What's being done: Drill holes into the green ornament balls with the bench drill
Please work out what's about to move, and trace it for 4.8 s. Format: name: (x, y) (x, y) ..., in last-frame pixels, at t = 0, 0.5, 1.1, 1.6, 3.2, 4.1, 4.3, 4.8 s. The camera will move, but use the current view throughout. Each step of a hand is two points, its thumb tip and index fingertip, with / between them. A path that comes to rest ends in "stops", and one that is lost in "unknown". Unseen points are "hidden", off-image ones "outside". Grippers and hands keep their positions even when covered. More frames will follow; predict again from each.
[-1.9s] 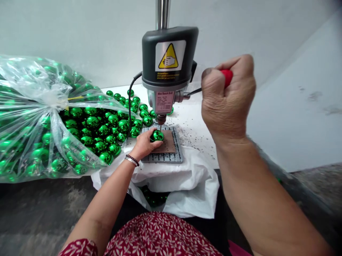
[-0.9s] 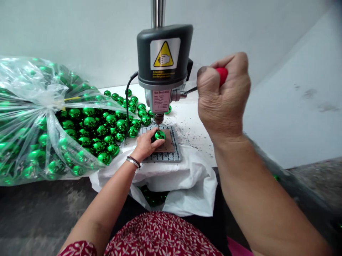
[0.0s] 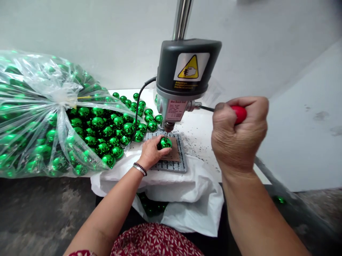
drill feed lever with red knob: (238, 114) (228, 128) (226, 131) (244, 86) (243, 87) stops
green ornament ball: (166, 144) (165, 143) (165, 144) (157, 181) hidden hidden hidden hidden
green ornament ball: hidden hidden hidden hidden (155, 140) (159, 140) (159, 141) (162, 142)
left hand: (169, 149)/(165, 138) (169, 149)/(165, 138) (170, 149)/(165, 138) (160, 192)/(163, 172) (160, 143)/(155, 134) (162, 143)/(159, 134) (162, 141)/(159, 135) (166, 146)/(163, 136)
right hand: (221, 105)/(227, 110) (213, 120)/(218, 122) (212, 119)/(216, 120) (223, 82)/(230, 85) (227, 76)/(228, 87) (225, 79)/(228, 87) (227, 77)/(229, 86) (226, 78)/(231, 86)

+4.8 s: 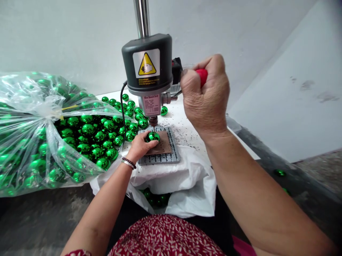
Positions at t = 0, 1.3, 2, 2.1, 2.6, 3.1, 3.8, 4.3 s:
drill feed lever with red knob: (200, 77) (197, 113) (198, 112) (201, 85) (205, 74) (203, 80) (203, 80) (200, 80)
green ornament ball: (153, 138) (156, 139) (156, 138) (155, 139) (150, 185) hidden hidden hidden
green ornament ball: (130, 135) (130, 135) (130, 135) (130, 135) (130, 135) (136, 140) (145, 148) (134, 139)
left hand: (157, 141)/(154, 132) (160, 144)/(157, 135) (161, 144)/(157, 137) (160, 144)/(157, 137) (152, 181)/(153, 161) (132, 141)/(134, 132) (149, 152)/(144, 141) (129, 136)/(129, 131)
right hand: (186, 69)/(192, 76) (184, 107)/(191, 109) (182, 107)/(189, 107) (187, 84)/(191, 87) (192, 72)/(194, 76) (186, 77)/(191, 80) (185, 76)/(191, 79) (184, 75)/(189, 81)

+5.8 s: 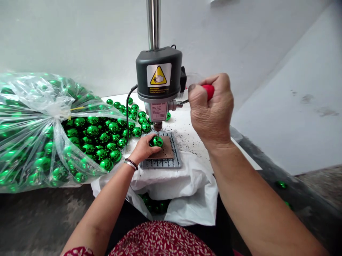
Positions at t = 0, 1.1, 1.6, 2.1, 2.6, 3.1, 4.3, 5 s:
drill feed lever with red knob: (207, 91) (208, 91) (208, 97) (209, 108) (203, 122) (200, 130) (209, 89) (207, 89)
green ornament ball: (137, 132) (137, 132) (137, 132) (137, 132) (137, 132) (137, 132) (135, 130) (145, 144)
left hand: (159, 149)/(158, 135) (162, 149)/(159, 137) (161, 149)/(158, 138) (162, 150)/(159, 140) (162, 150)/(159, 140) (162, 149)/(159, 140) (138, 138)/(137, 127) (150, 146)/(145, 137)
right hand: (192, 83)/(196, 90) (192, 84)/(198, 90) (193, 94)/(199, 95) (194, 107)/(199, 108) (191, 119)/(195, 120) (188, 125)/(195, 124) (192, 85)/(198, 88) (193, 85)/(198, 89)

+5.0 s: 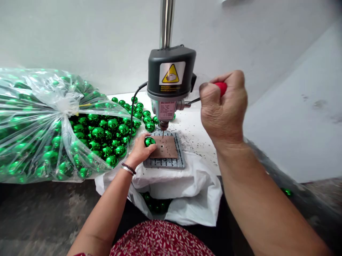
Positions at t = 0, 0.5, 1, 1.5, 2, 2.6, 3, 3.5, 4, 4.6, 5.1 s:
drill feed lever with red knob: (220, 89) (220, 87) (220, 87) (220, 97) (216, 115) (209, 128) (222, 86) (222, 86) (223, 87) stops
green ornament ball: (150, 142) (157, 141) (164, 142) (164, 141) (163, 142) (161, 142) (160, 144) (158, 200) hidden hidden hidden
green ornament ball: (150, 127) (150, 127) (150, 127) (150, 127) (150, 127) (150, 127) (150, 127) (150, 127) (150, 125) (155, 137) (159, 140)
left hand: (155, 145)/(150, 135) (158, 142)/(156, 136) (166, 148)/(165, 139) (168, 148)/(165, 137) unknown
right hand: (205, 84)/(210, 88) (204, 82)/(211, 87) (205, 83)/(213, 87) (205, 91)/(210, 94) (203, 108)/(208, 111) (198, 124)/(201, 125) (205, 88)/(208, 92) (202, 83)/(208, 86) (205, 81)/(210, 85) (203, 84)/(211, 87) (204, 85)/(211, 89)

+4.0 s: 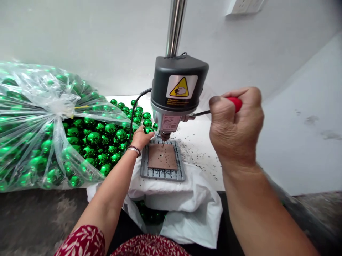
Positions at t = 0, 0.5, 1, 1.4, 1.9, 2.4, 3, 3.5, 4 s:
drill feed lever with red knob: (235, 105) (233, 106) (233, 106) (233, 106) (230, 116) (231, 120) (234, 107) stops
green ornament ball: (149, 132) (154, 145) (158, 149) (158, 149) (161, 153) (161, 153) (155, 151) (158, 150) (163, 152)
left hand: (154, 133)/(147, 129) (158, 148)/(152, 138) (161, 153)/(159, 144) (162, 152)/(158, 144) (164, 160)/(162, 148) (165, 160)/(162, 148) (159, 154)/(156, 144) (160, 153)/(158, 145) (165, 159)/(163, 145)
right hand: (215, 96)/(220, 101) (212, 98)/(220, 103) (214, 100)/(220, 104) (213, 100)/(221, 104) (213, 108)/(219, 110) (214, 114)/(218, 115) (214, 104)/(220, 108) (214, 101)/(222, 105) (213, 102)/(222, 106)

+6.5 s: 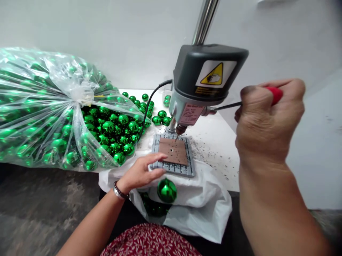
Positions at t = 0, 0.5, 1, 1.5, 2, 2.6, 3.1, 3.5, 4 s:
drill feed lever with red knob: hidden (274, 95) (272, 94) (268, 94) (268, 94) (270, 94) (271, 95) (266, 113) (260, 122)
green ornament ball: (157, 120) (159, 127) (162, 135) (165, 144) (168, 144) (172, 147) stops

